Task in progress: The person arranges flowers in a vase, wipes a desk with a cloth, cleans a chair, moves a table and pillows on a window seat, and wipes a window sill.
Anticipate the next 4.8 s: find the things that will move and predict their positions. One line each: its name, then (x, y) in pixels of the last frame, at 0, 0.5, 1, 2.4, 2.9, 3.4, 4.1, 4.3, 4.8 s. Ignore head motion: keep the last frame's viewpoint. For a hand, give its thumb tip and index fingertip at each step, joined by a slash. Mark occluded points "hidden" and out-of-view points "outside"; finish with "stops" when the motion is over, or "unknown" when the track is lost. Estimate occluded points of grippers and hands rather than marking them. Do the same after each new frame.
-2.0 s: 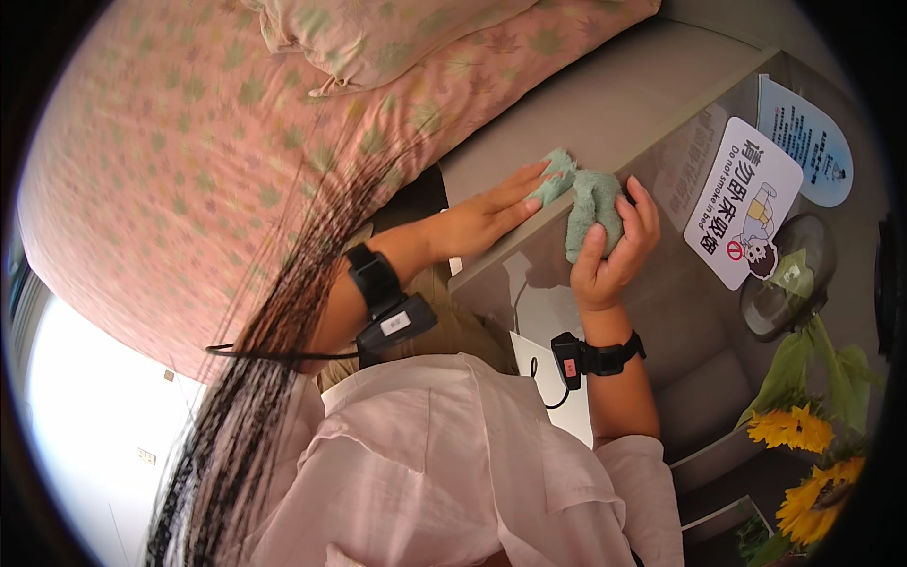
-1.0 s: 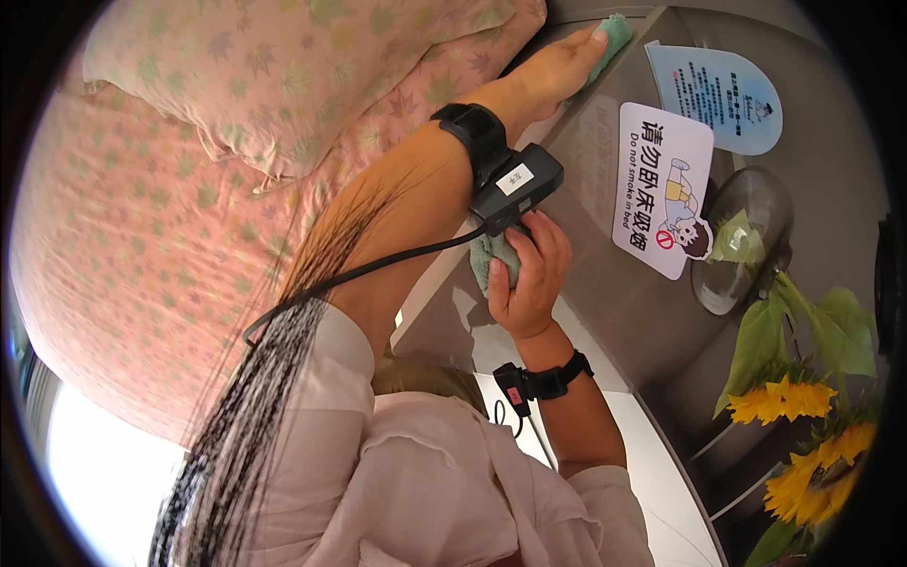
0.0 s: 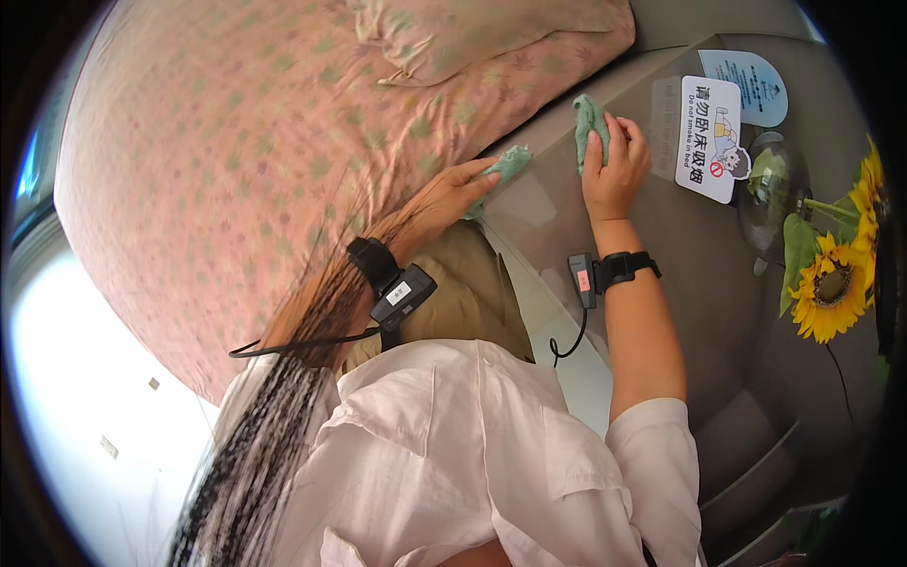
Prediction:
folded green cloth: (506, 167) (469, 234) (470, 236) (565, 333) (396, 380) (353, 417) (441, 422) (460, 415) (496, 396)
crumpled green cloth: (590, 130) (511, 221) (615, 306) (614, 357) (606, 349) (597, 345) (551, 309) (530, 278) (488, 302)
left hand: (496, 178)/(504, 165) (459, 221)/(469, 202) (465, 226)/(468, 209) (564, 335)/(563, 322) (390, 376)/(389, 369) (359, 418)/(344, 415) (446, 421)/(432, 425) (464, 410)/(451, 417) (500, 391)/(491, 394)
right hand: (593, 134)/(609, 117) (528, 228)/(527, 212) (616, 318)/(626, 308) (624, 353)/(623, 341) (619, 342)/(610, 331) (595, 348)/(594, 330) (553, 314)/(541, 298) (531, 282)/(520, 265) (494, 301)/(484, 297)

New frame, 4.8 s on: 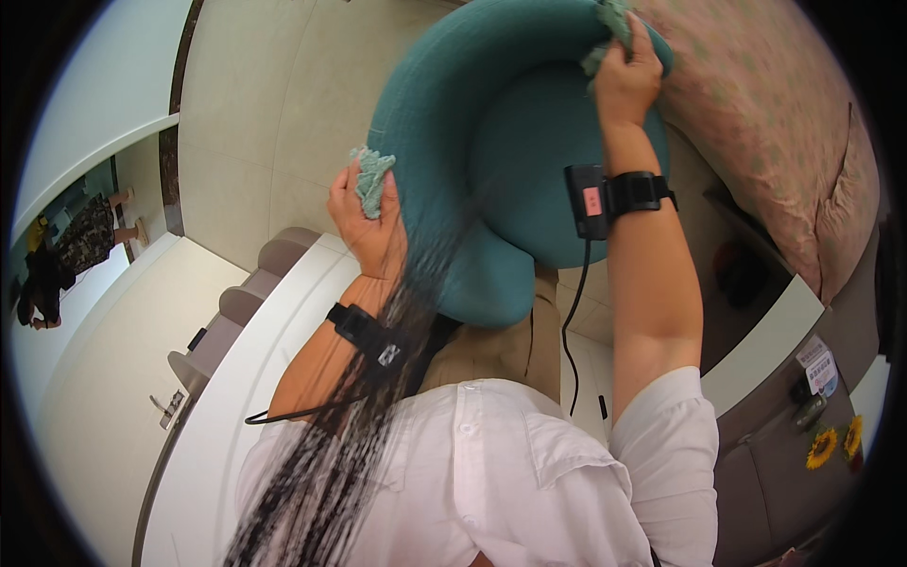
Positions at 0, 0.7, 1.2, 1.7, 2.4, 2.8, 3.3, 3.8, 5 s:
folded green cloth: (371, 179) (297, 137) (322, 117) (324, 119) (322, 118) stops
crumpled green cloth: (609, 31) (403, 211) (600, 23) (400, 107) (457, 286) (568, 123) (567, 61) (437, 87) (596, 95)
left hand: (389, 177)/(372, 166) (282, 127)/(299, 121) (337, 108)/(334, 110) stops
right hand: (618, 35)/(624, 14) (410, 256)/(376, 254) (602, 40)/(615, 22) (419, 129)/(404, 114) (479, 282)/(464, 286) (580, 124)/(582, 120) (563, 56)/(577, 49) (444, 103)/(429, 93) (588, 109)/(590, 99)

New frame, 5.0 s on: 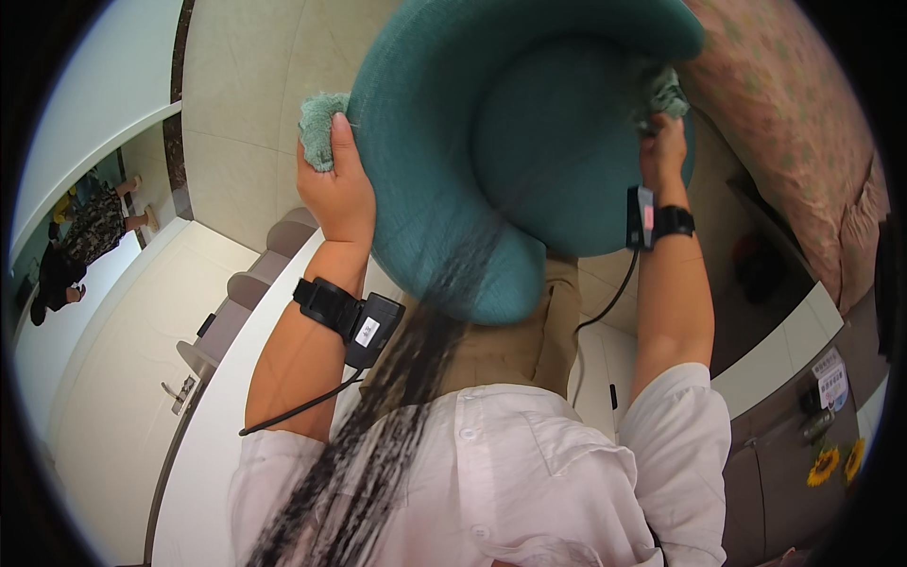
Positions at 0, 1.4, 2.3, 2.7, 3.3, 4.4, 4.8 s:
folded green cloth: (319, 129) (321, 129) (294, 120) (289, 118) (282, 127) (288, 120) (290, 114)
crumpled green cloth: (662, 96) (491, 200) (622, 193) (628, 171) (666, 105) (501, 132) (521, 195)
left hand: (338, 117)/(338, 113) (340, 115)/(337, 112) (319, 110)/(311, 114) (316, 105)/(308, 110) (309, 119)/(296, 123) (310, 112)/(306, 111) (315, 103)/(308, 104)
right hand: (652, 113)/(654, 99) (497, 243)/(493, 224) (660, 188)/(645, 184) (602, 182)/(629, 158) (645, 103)/(678, 100) (499, 163)/(480, 138) (537, 238)/(516, 216)

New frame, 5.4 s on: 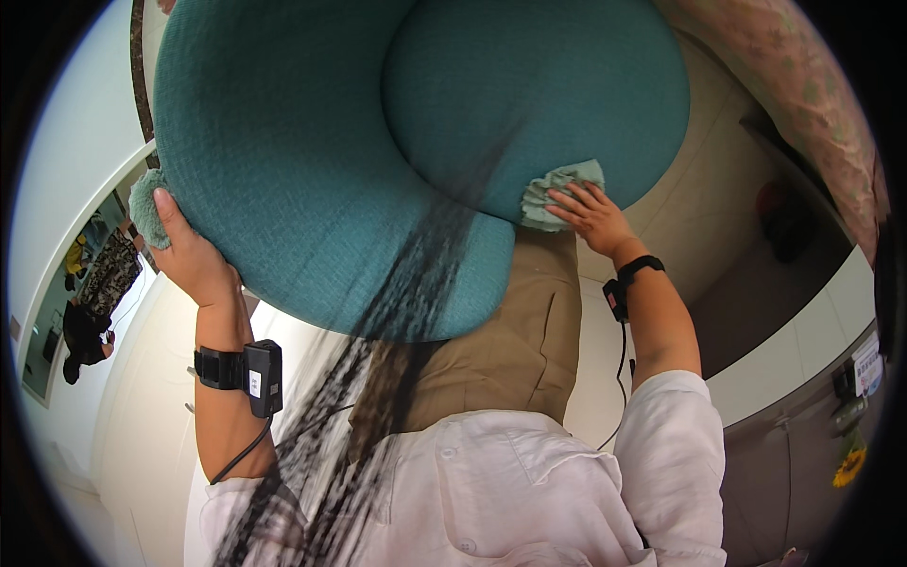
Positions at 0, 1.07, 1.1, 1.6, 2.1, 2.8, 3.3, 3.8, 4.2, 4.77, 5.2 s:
crumpled green cloth: (560, 193) (554, 169) (566, 164) (575, 30) (509, 160) (652, 32) (655, 161) (549, 222) (539, 190) (552, 144) (658, 70)
right hand: (582, 222)/(555, 202) (550, 197)/(539, 166) (560, 194)/(551, 163) (532, 49)/(553, 14) (512, 203)/(488, 175) (645, 30)/(669, 20) (638, 164)/(666, 174) (549, 219)/(538, 218) (573, 193)/(546, 181) (542, 154)/(550, 119) (666, 64)/(682, 63)

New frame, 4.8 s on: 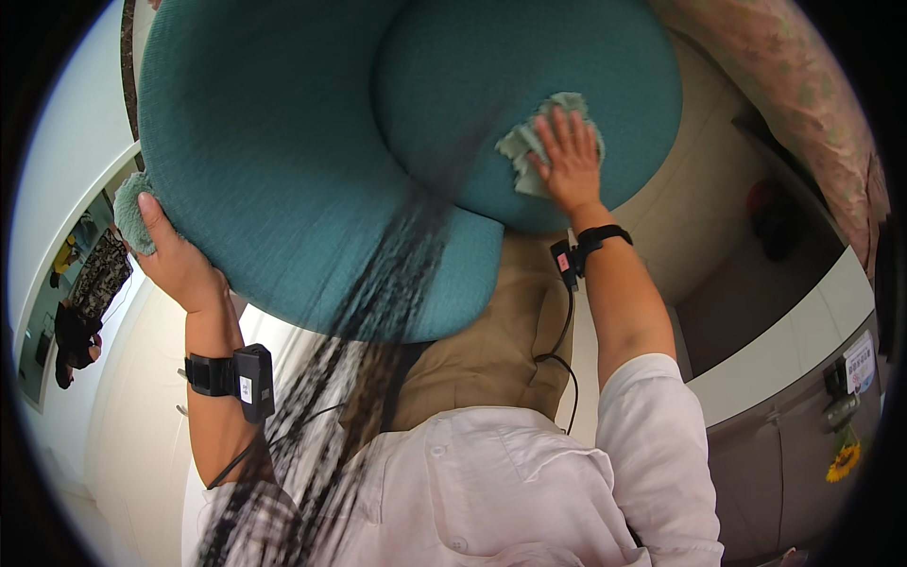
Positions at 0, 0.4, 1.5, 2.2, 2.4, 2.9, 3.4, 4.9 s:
folded green cloth: (132, 213) (134, 217) (131, 214) (147, 187) (165, 162) (177, 129) (171, 116) outside
crumpled green cloth: (548, 140) (656, 68) (414, 105) (549, 221) (542, 251) (459, 318) (441, 323) (469, 312)
teal round armchair: (402, 128) (402, 128) (402, 128) (402, 128) (402, 128) (398, 137) (405, 145) (511, 200)
left hand: (141, 201)/(154, 188) (142, 207)/(154, 192) (140, 205)/(152, 188) (157, 175)/(170, 163) (171, 152)/(184, 143) (198, 121)/(198, 106) (194, 118)/(192, 110) (381, 5)/outside
right hand: (538, 151)/(546, 115) (664, 63)/(680, 62) (407, 125)/(378, 109) (552, 248)/(538, 230) (554, 245)/(549, 224) (470, 317)/(463, 293) (447, 326)/(451, 292) (476, 319)/(474, 303)

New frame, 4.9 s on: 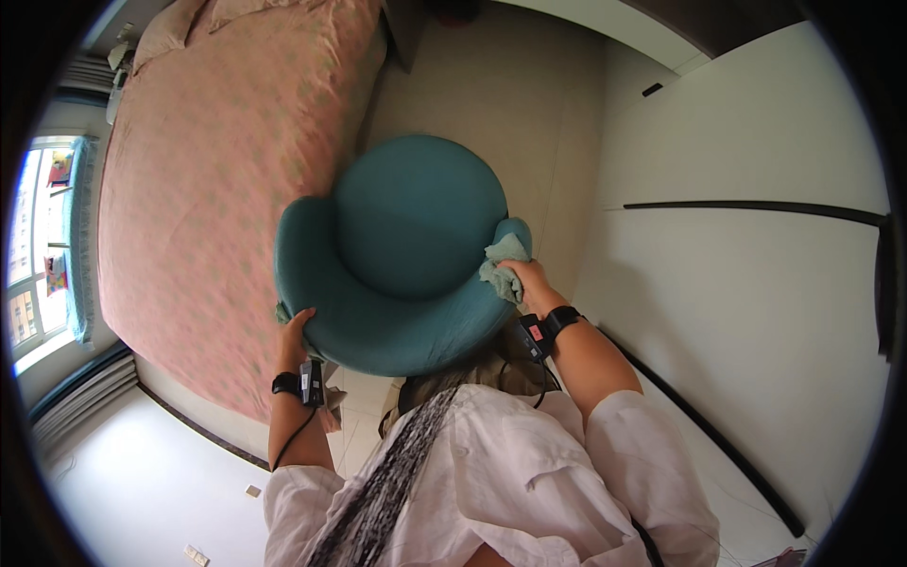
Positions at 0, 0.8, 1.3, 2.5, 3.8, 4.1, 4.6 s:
folded green cloth: (285, 315) (266, 270) (284, 197) (317, 189) (290, 254) (294, 336) (299, 455)
crumpled green cloth: (503, 266) (506, 250) (540, 232) (549, 177) (454, 126) (369, 179) (273, 313)
teal round armchair: (402, 252) (392, 234) (415, 182) (430, 150) (418, 144) stops
left hand: (312, 311)/(313, 307) (292, 269)/(289, 258) (308, 195)/(306, 189) (344, 180)/(338, 184) (264, 230)/(293, 234) (268, 326)/(284, 316) (284, 455)/(281, 447)
right hand: (500, 262)/(503, 261) (507, 244)/(505, 244) (543, 229)/(537, 224) (548, 171)/(545, 168) (448, 106)/(447, 110) (361, 163)/(357, 163) (264, 312)/(262, 306)

